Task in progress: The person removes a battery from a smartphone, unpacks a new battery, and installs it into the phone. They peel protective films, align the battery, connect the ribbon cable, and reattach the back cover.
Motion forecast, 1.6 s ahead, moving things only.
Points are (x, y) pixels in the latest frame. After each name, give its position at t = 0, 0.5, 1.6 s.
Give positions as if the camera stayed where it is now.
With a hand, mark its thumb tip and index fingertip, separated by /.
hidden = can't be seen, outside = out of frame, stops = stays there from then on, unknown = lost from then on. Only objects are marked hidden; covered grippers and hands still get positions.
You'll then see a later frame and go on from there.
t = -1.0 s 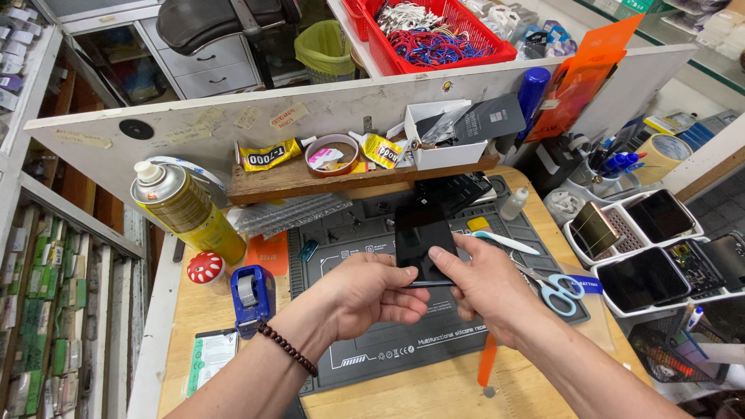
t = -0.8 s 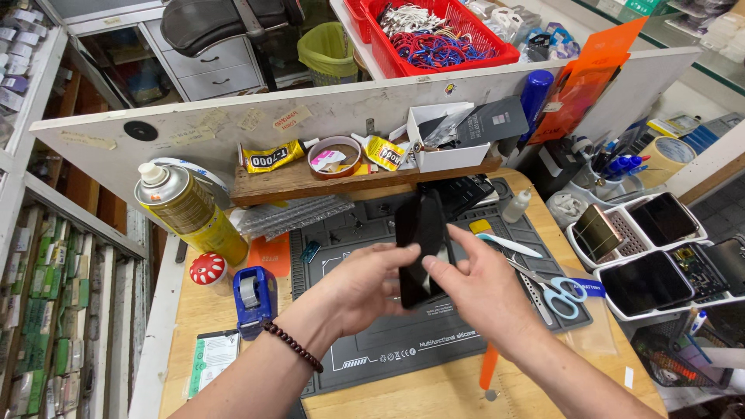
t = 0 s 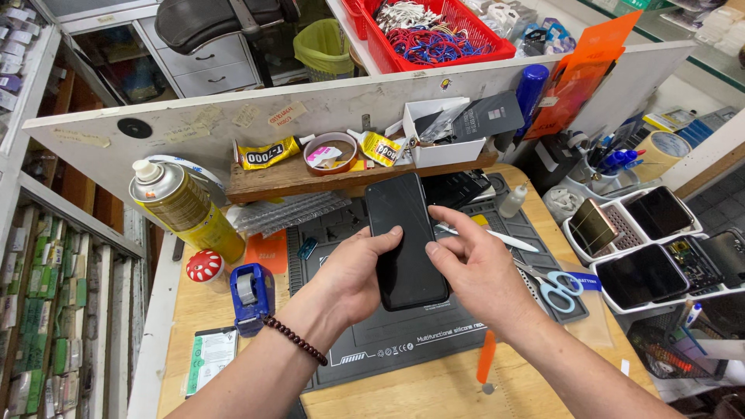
black smartphone: (406, 241) (410, 240) (413, 225)
left hand: (398, 229)/(405, 225) (396, 226)/(408, 220) (384, 221)/(387, 208)

